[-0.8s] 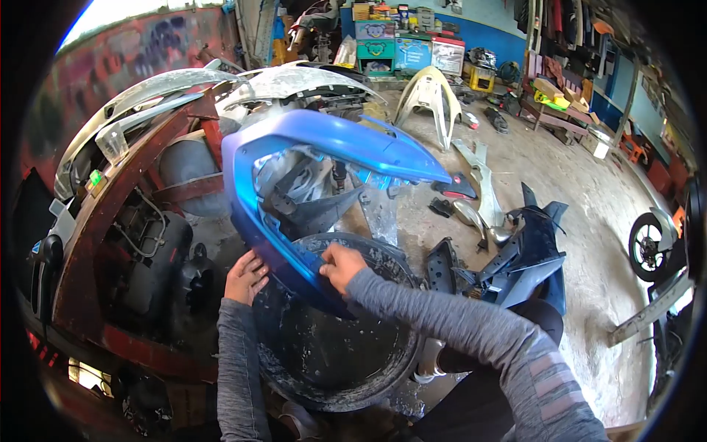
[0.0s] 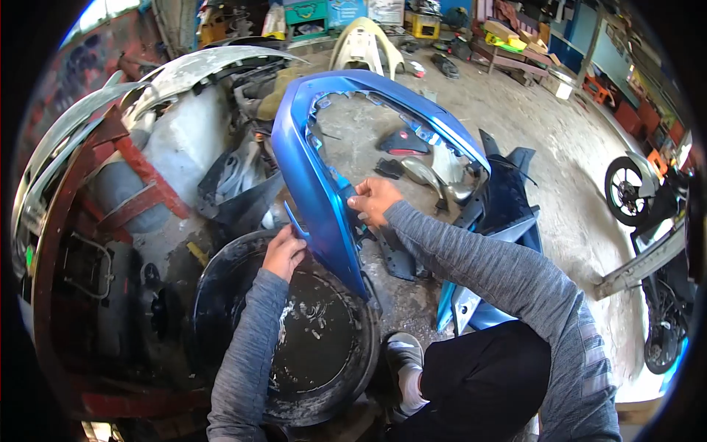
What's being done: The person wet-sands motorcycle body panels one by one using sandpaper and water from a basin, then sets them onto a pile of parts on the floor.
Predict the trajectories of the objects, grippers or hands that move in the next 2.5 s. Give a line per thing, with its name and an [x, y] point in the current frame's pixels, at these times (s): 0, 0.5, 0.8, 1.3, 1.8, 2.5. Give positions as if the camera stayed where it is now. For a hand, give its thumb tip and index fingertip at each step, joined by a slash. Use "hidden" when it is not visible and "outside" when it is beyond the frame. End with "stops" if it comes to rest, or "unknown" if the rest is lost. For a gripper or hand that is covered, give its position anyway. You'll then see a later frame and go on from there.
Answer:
blue U-shaped motorcycle fairing: [294, 130] [407, 128] [455, 138] [486, 161] [480, 176] [467, 178]
left hand: [301, 240]/[303, 219] [374, 175]/[378, 172] [426, 168]/[426, 175] [460, 195]/[438, 193] [445, 210]/[436, 206] [373, 211]/[371, 198]
right hand: [347, 200]/[353, 195] [429, 160]/[432, 164] [471, 163]/[474, 165] [487, 183]/[491, 186] [482, 203]/[482, 203] [384, 214]/[386, 207]

